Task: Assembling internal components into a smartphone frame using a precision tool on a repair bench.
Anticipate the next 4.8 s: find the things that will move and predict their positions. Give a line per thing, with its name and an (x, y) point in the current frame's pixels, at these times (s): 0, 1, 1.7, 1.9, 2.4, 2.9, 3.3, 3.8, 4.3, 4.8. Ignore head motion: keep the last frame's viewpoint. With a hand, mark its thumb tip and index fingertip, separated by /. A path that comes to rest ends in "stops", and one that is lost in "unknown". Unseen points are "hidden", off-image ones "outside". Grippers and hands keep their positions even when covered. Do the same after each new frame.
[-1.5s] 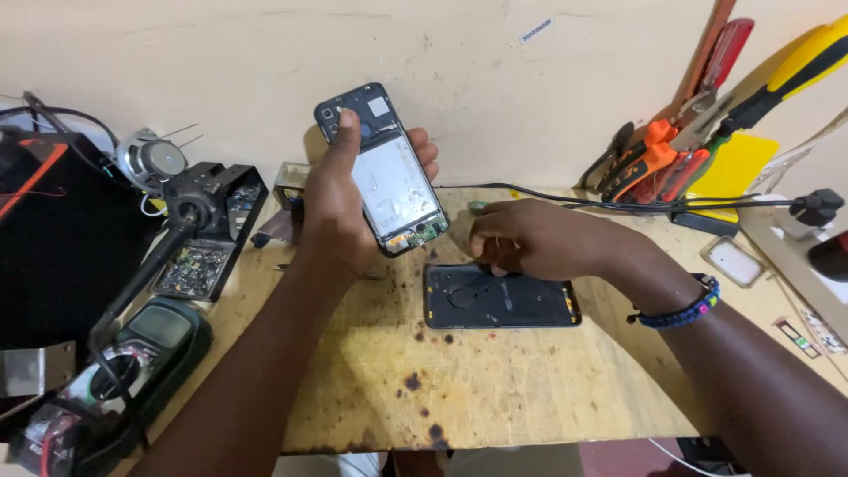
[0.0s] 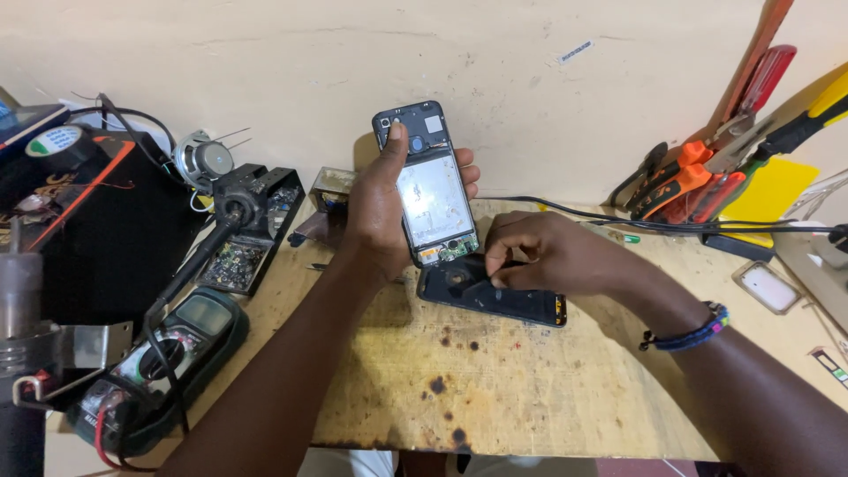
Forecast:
opened smartphone frame: (427, 183) (428, 187) (428, 196) (428, 196) (429, 200) (425, 196) (431, 178) (444, 143) stops
small black speaker module: (480, 284) (490, 217) (463, 245) (461, 246) (458, 254) (443, 254) (452, 240) (481, 214) (473, 220) (467, 225)
left hand: (399, 132)/(445, 141) (398, 141)/(452, 154) (400, 150)/(462, 165) (403, 149)/(464, 166) (407, 146)/(466, 166) (399, 146)/(464, 162) (450, 170)/(473, 147) (459, 229)/(468, 119) (455, 230)/(480, 125) (454, 230)/(483, 131)
right hand: (493, 284)/(490, 279) (506, 229)/(501, 210) (473, 249)/(468, 216) (471, 253)/(465, 223) (467, 258)/(459, 234) (465, 260)/(463, 264) (471, 250)/(474, 249) (522, 198)/(515, 185) (502, 213)/(497, 223) (490, 225)/(496, 232)

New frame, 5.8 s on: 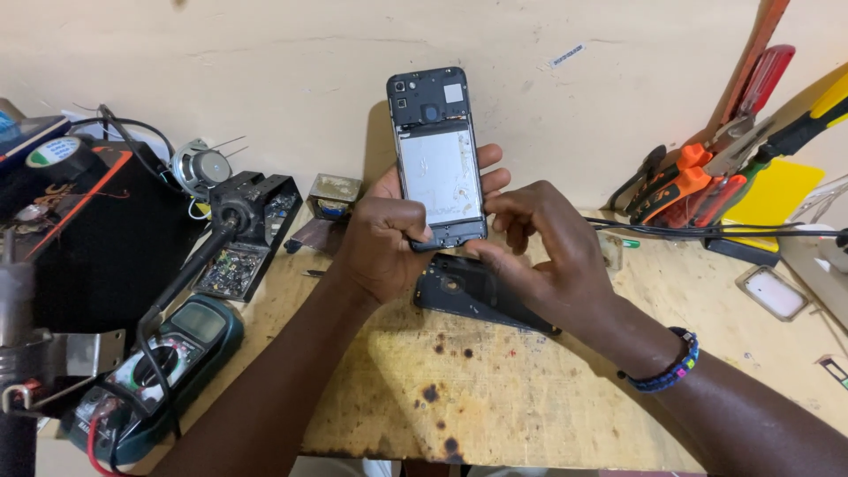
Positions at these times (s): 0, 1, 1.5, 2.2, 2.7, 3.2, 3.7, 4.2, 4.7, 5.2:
left hand: (425, 234)/(474, 136) (432, 214)/(476, 145) (430, 219)/(471, 143) (427, 230)/(472, 140) (430, 234)/(475, 143) (397, 216)/(473, 150) (399, 216)/(469, 174) (433, 230)/(476, 142) stops
right hand: (471, 251)/(490, 208) (480, 244)/(475, 225) (486, 243)/(474, 224) (479, 246)/(476, 216) (485, 245)/(480, 224) (495, 233)/(492, 216) (490, 238)/(485, 225) (483, 243)/(487, 222) (479, 246)/(478, 211) (483, 245)/(476, 214)

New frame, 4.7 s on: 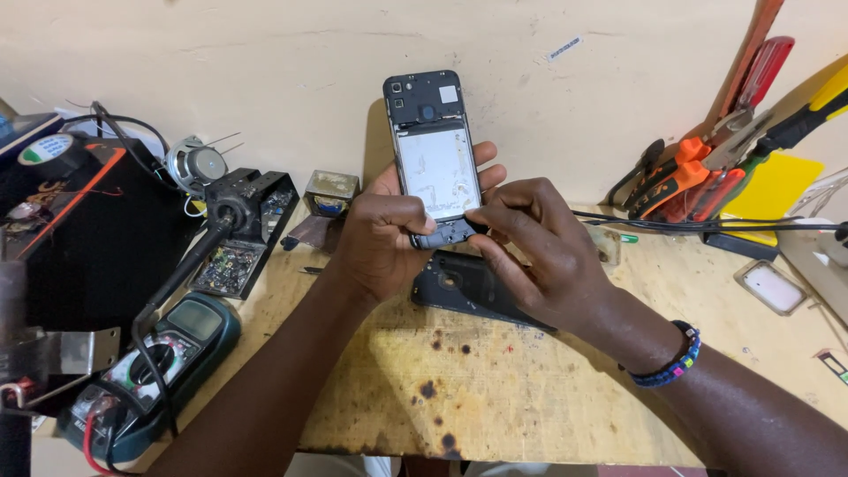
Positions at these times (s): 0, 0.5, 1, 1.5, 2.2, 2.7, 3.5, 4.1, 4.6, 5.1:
left hand: (426, 226)/(469, 135) (427, 229)/(470, 139) (428, 226)/(467, 136) (426, 228)/(469, 135) (443, 234)/(471, 137) (444, 233)/(472, 141) (452, 229)/(468, 140) (448, 228)/(468, 131) (436, 235)/(470, 129) (427, 231)/(474, 134)
right hand: (476, 242)/(475, 206) (480, 241)/(473, 209) (480, 238)/(475, 212) (483, 239)/(470, 211) (478, 234)/(475, 215) (476, 231)/(482, 216) (480, 227)/(482, 217) (484, 227)/(494, 212) (472, 247)/(479, 215) (482, 246)/(476, 228)

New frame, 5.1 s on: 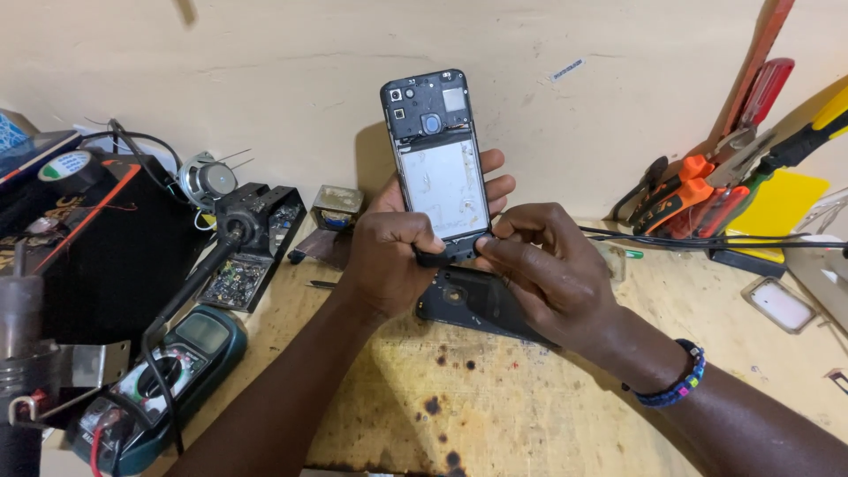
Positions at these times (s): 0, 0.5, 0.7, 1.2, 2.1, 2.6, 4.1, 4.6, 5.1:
opened smartphone frame: (436, 164) (437, 163) (437, 165) (437, 166) (414, 165) (421, 173) (436, 174) stops
small black speaker module: (453, 250) (452, 251) (451, 250) (454, 248) (485, 247) hidden hidden hidden hidden
left hand: (433, 246)/(479, 151) (431, 244)/(478, 149) (428, 240)/(475, 147) (431, 244)/(475, 149) (398, 158)/(448, 135) (405, 163)/(450, 142) (455, 254)/(467, 151) (450, 255)/(469, 153) (452, 253)/(478, 156)
right hand: (487, 261)/(481, 242) (484, 263)/(484, 242) (484, 264)/(483, 242) (488, 260)/(481, 236) (502, 249)/(508, 254) (469, 268)/(465, 245) (476, 259)/(468, 241) (493, 255)/(469, 239) (487, 254)/(483, 242)

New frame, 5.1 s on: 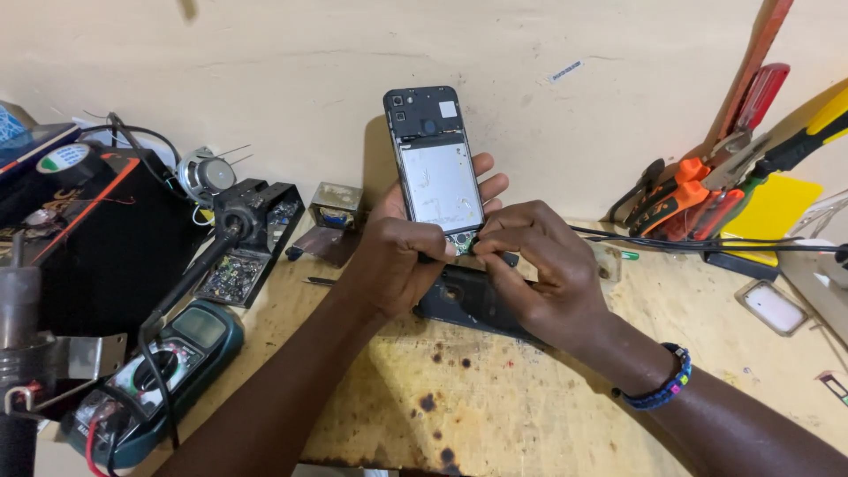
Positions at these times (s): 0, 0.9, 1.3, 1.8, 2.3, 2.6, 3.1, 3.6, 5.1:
opened smartphone frame: (435, 172) (436, 175) (437, 174) (439, 170) (440, 172) (451, 175) (448, 177) (426, 160) (413, 163)
small black speaker module: hidden hidden hidden hidden hidden hidden hidden (485, 252) (485, 216)
left hand: (449, 251)/(476, 156) (447, 253)/(477, 160) (446, 255)/(478, 159) (445, 256)/(481, 157) (446, 262)/(483, 161) (452, 264)/(482, 161) (456, 262)/(485, 163) (437, 247)/(460, 142) (385, 147)/(443, 136)
right hand: (484, 253)/(480, 242) (485, 260)/(474, 240) (488, 255)/(480, 244) (500, 252)/(488, 247) (480, 267)/(479, 246) (476, 265)/(472, 248) (486, 256)/(479, 240) (500, 259)/(501, 247) (519, 225)/(516, 221)

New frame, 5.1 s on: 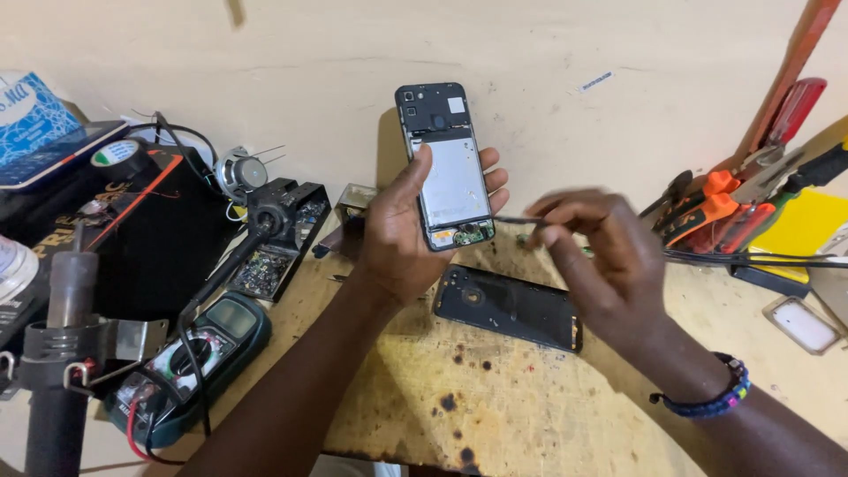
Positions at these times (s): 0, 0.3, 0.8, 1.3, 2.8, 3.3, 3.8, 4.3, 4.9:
opened smartphone frame: (445, 167) (454, 180) (476, 206) (427, 179) (382, 154) (443, 208) (448, 213) stops
small black speaker module: (519, 220) (530, 201) (506, 205) (510, 250) (503, 262) hidden hidden hidden hidden
metal tweezers: (341, 278) (341, 278) (341, 278) (341, 278) (423, 319) (517, 287) (518, 325) (517, 329) (520, 344)
left hand: (421, 151)/(475, 142) (413, 152)/(481, 149) (432, 164)/(507, 189) (376, 144)/(457, 147) (327, 111)/(426, 117) (397, 161)/(465, 174) (405, 168)/(470, 183) stops
right hand: (551, 230)/(547, 226) (552, 221)/(549, 200) (544, 229)/(518, 220) (537, 239)/(520, 239) (456, 324)/(455, 328) (482, 286)/(501, 272) (468, 297)/(474, 290) (468, 301)/(469, 288) (476, 310)/(468, 290)

